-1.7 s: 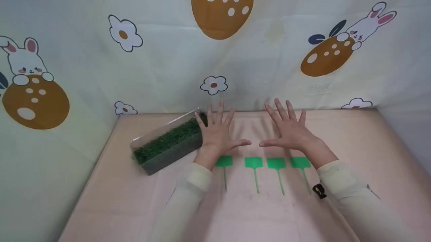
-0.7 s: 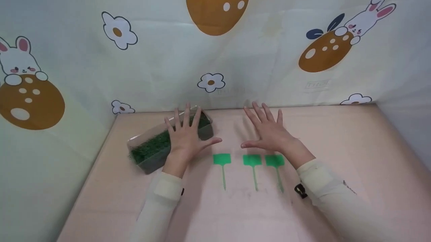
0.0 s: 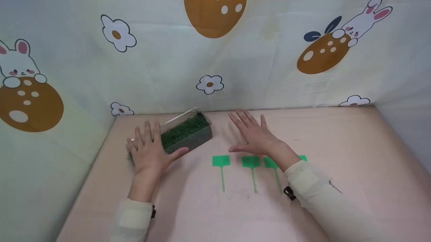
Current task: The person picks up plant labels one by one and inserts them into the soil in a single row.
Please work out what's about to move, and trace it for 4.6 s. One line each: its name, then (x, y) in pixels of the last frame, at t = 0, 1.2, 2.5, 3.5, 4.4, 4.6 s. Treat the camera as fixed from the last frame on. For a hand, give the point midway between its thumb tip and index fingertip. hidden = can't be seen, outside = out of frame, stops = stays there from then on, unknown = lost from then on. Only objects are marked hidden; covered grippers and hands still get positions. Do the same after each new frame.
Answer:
clear rectangular planter with green grass: (170, 140) (170, 140) (171, 142) (186, 141) (221, 135) (226, 134)
left hand: (169, 137) (137, 160) (133, 157) (148, 151) (182, 137) unknown

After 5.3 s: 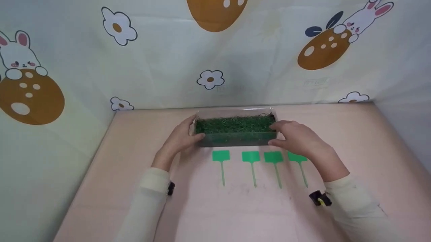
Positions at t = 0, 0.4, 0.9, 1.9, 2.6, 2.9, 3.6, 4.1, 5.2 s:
green T-shaped plant label: (222, 158) (222, 158) (222, 158) (222, 158) (215, 157) (212, 160) (210, 163) (209, 164) (210, 156)
right hand: (268, 139) (258, 140) (239, 153) (222, 170) (220, 169) (220, 169) (220, 167) (220, 166) (217, 164)

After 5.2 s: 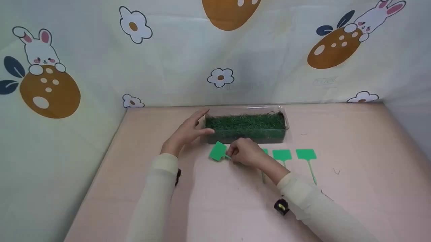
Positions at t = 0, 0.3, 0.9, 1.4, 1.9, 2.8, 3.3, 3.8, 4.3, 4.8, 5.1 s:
green T-shaped plant label: (220, 153) (219, 150) (218, 144) (218, 140) (218, 135) (216, 128) (215, 123) (214, 115) (216, 108) (218, 102) (217, 103)
right hand: (227, 161) (226, 159) (226, 154) (226, 150) (225, 145) (222, 138) (220, 134) (219, 127) (218, 120) (217, 114) (215, 113)

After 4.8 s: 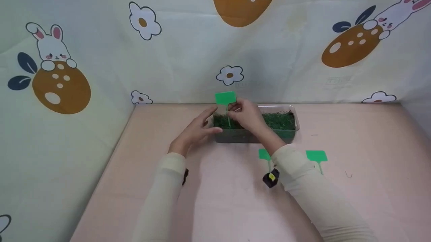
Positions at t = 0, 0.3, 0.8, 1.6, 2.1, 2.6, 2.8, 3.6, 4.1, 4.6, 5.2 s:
green T-shaped plant label: (226, 100) (225, 101) (223, 103) (224, 105) (222, 107) (221, 109) (221, 109) (221, 113) stops
right hand: (225, 113) (223, 112) (220, 112) (221, 113) (220, 115) (221, 117) (220, 117) (221, 122) (221, 120) (223, 118) (217, 120)

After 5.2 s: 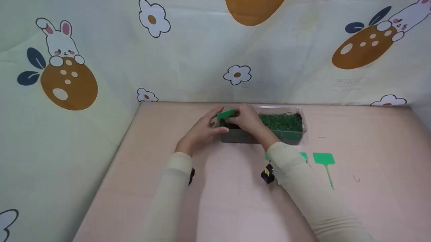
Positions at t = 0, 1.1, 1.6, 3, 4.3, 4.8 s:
right hand: (224, 120) (227, 117) (228, 118) (258, 113) (272, 119) (259, 119)

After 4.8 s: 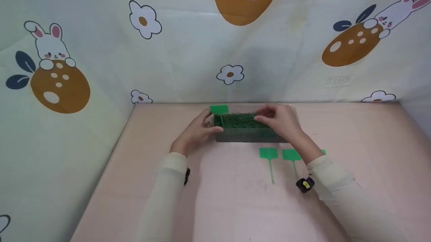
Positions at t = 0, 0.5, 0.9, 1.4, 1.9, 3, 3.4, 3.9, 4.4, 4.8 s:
green T-shaped plant label: (220, 111) (220, 111) (221, 111) (228, 109) stops
right hand: (253, 118) (226, 113) (223, 112) (231, 111) (232, 112) (251, 115) (255, 118) (258, 120) (259, 122) (260, 123)

